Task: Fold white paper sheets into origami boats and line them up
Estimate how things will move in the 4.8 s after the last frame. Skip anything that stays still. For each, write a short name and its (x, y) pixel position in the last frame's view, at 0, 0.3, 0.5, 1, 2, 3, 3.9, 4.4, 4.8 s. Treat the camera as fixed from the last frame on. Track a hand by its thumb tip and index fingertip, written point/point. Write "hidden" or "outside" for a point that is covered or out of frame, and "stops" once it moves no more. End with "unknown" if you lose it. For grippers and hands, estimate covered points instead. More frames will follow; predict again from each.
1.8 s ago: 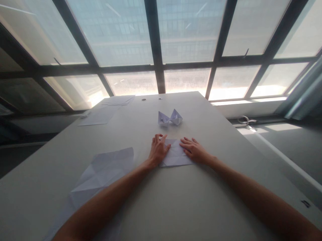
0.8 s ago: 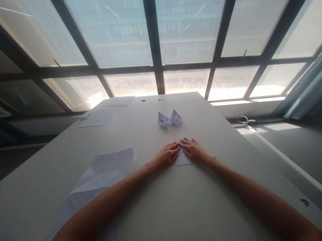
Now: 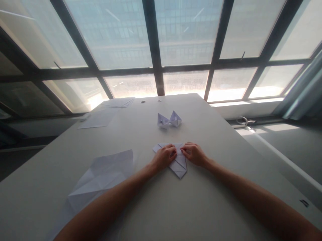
white paper sheet folded into a triangular hat shape: (177, 159) (177, 160) (178, 160) (177, 158) (180, 157) (178, 155) (174, 150) (177, 151) (178, 150)
left hand: (176, 153)/(178, 154) (178, 155)/(181, 147) (179, 157)/(177, 144) (175, 153)/(173, 142) (180, 163)/(184, 152) (182, 162)/(179, 145) (165, 149)/(169, 141) (173, 151)/(177, 149) (177, 160)/(181, 149)
right hand: (182, 150)/(179, 150) (181, 152)/(177, 143) (181, 153)/(178, 143) (182, 153)/(180, 142) (183, 147)/(181, 141) (181, 154)/(177, 146) (190, 153)/(179, 145) (186, 151)/(179, 148) (180, 159)/(177, 149)

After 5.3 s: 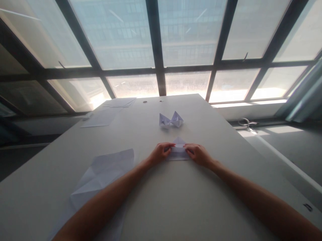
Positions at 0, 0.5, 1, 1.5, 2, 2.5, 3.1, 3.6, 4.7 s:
white paper sheet folded into a triangular hat shape: (179, 151) (180, 150) (180, 149) (180, 149) (179, 148) (179, 148) (179, 146) (180, 144) (182, 152)
left hand: (171, 150)/(177, 146) (173, 151)/(179, 150) (180, 158)/(178, 144) (179, 156)/(175, 143) (179, 156)/(178, 144) (179, 155)/(179, 145) (173, 144)/(173, 144) (174, 147)/(170, 134) (173, 152)/(177, 145)
right hand: (187, 151)/(182, 149) (187, 149)/(183, 149) (181, 155)/(183, 143) (184, 153)/(187, 141) (181, 156)/(180, 144) (181, 155)/(180, 145) (189, 142)/(188, 143) (192, 137)/(192, 139) (191, 143)/(190, 144)

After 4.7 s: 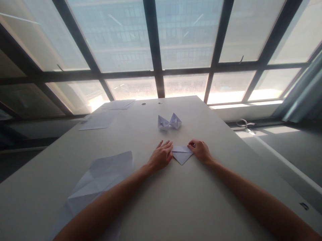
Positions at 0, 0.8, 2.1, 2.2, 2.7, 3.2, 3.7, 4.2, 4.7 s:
white paper sheet folded into a triangular hat shape: (180, 153) (176, 152) (176, 154) (176, 154) (173, 158) (176, 165) (172, 161) (171, 162) (171, 151)
left hand: (171, 154)/(175, 147) (171, 152)/(165, 143) (175, 154)/(173, 146) (174, 153)/(173, 146) (176, 156)/(177, 148) (180, 164)/(186, 159) (178, 159)/(180, 156) (178, 163)/(181, 159) (172, 158)/(181, 154)
right hand: (189, 145)/(189, 145) (182, 153)/(183, 143) (179, 154)/(180, 154) (180, 153)/(180, 155) (179, 155)/(178, 160) (184, 150)/(180, 144) (184, 150)/(183, 147) (184, 149)/(183, 145) (186, 147)/(184, 144)

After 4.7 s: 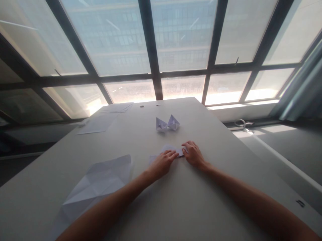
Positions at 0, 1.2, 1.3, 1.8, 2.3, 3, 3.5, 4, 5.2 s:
white paper sheet folded into a triangular hat shape: (169, 153) (168, 136) (170, 137) (172, 144) (173, 138) (181, 138) stops
left hand: (169, 160)/(179, 156) (169, 146)/(164, 135) (169, 146)/(163, 133) (165, 143)/(154, 133) (164, 143)/(160, 140) (165, 143)/(168, 142) (170, 146)/(166, 147) (169, 146)/(171, 146) (168, 144)/(167, 143)
right hand: (184, 149)/(181, 146) (180, 148)/(182, 138) (180, 149)/(182, 137) (178, 155)/(177, 148) (188, 141)/(189, 137) (184, 143)/(185, 143) stops

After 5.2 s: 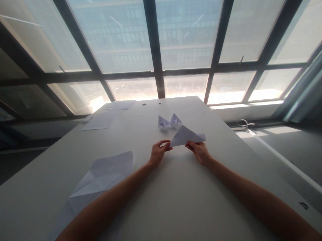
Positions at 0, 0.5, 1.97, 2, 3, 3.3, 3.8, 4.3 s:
white paper sheet folded into a triangular hat shape: (185, 137) (183, 139) (178, 139) (178, 139) (179, 141) (178, 142) (176, 139) (178, 139)
right hand: (187, 142)/(189, 141) (186, 143)/(188, 141) (193, 139)/(193, 139) (194, 139)/(193, 139) (194, 142)/(193, 142) (193, 145)/(194, 143) (192, 146)/(188, 143) (193, 139)/(193, 137)

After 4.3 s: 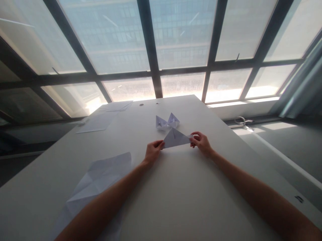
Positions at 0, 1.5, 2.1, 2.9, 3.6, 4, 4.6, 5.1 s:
white paper sheet folded into a triangular hat shape: (176, 139) (179, 152) (180, 154) (177, 158) stops
left hand: (166, 142)/(166, 141) (174, 159)/(179, 149) (179, 163)/(184, 154) (179, 163)/(182, 150) (178, 160)/(184, 150) (176, 162)/(182, 152) (176, 165)/(182, 154) (178, 167)/(182, 151)
right hand: (190, 138)/(191, 136) (191, 141)/(189, 139) (191, 141)/(190, 140) (184, 147)/(183, 139) (176, 159)/(175, 144) (176, 178)/(172, 148) (175, 178)/(169, 150) (173, 170)/(175, 146)

